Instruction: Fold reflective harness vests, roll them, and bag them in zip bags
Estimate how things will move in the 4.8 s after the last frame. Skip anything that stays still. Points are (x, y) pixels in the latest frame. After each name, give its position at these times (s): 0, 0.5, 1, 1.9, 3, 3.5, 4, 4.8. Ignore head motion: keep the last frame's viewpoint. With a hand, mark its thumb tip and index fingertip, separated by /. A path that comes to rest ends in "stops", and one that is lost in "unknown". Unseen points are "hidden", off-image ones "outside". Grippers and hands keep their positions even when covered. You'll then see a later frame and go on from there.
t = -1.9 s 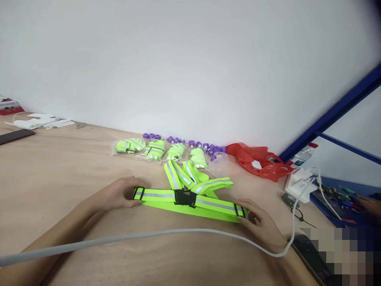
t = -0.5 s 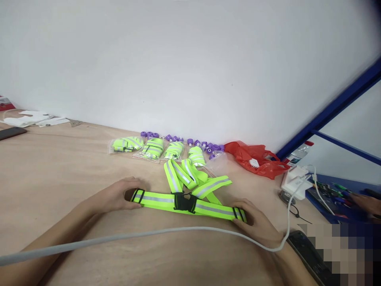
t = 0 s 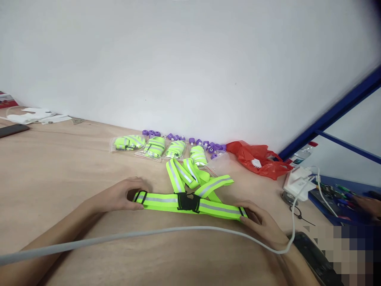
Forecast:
neon yellow reflective harness vest: (192, 195) (192, 196) (191, 196) (191, 197) (191, 200) (189, 211) (186, 239) (192, 247)
left hand: (146, 207)/(152, 194) (153, 205)/(158, 199) (162, 214)/(168, 208) (161, 214)/(163, 218) (159, 218)/(160, 221) (151, 235)/(152, 238) (134, 277)/(135, 285) outside
right hand: (239, 215)/(233, 207) (235, 214)/(230, 206) (218, 217)/(212, 211) (216, 220)/(212, 214) (219, 223)/(212, 218) (221, 243)/(212, 231) outside/(215, 275) (230, 250)/(231, 214)

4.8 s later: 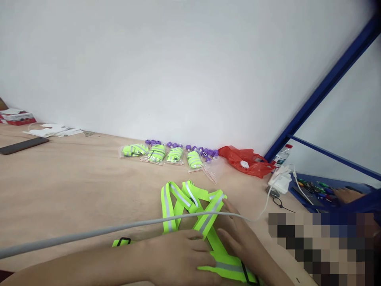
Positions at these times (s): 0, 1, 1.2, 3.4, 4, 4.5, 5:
neon yellow reflective harness vest: (189, 224) (188, 220) (188, 220) (189, 216) stops
left hand: outside/(214, 280) (209, 269)/(217, 270) (209, 272)/(219, 267) unknown
right hand: (219, 227)/(220, 200) (211, 202)/(213, 202) (210, 198)/(207, 196) (206, 170)/(205, 164) (209, 171)/(208, 166) (212, 171)/(211, 166) (211, 172)/(210, 169)

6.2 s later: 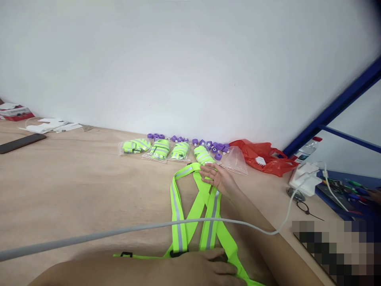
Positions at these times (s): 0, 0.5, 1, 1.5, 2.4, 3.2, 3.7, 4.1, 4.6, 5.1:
right hand: (212, 162)/(206, 164) (198, 161)/(194, 162) (190, 160)/(188, 161) (197, 156)/(193, 150) (186, 163)/(184, 159) (189, 163)/(186, 157) stops

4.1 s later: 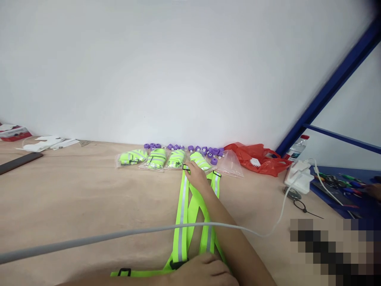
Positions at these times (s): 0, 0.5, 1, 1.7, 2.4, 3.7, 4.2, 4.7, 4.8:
left hand: outside (175, 163)/(177, 164) (180, 164)/(185, 164) (181, 164)/(184, 163) outside/(233, 283) outside outside outside outside/(234, 285)
right hand: (187, 170)/(184, 163) (187, 170)/(183, 163) (186, 170)/(182, 163) (186, 171)/(183, 164) (187, 171)/(183, 164) (215, 171)/(215, 171) (217, 173)/(214, 170) (214, 173)/(216, 170) (212, 171)/(216, 169)

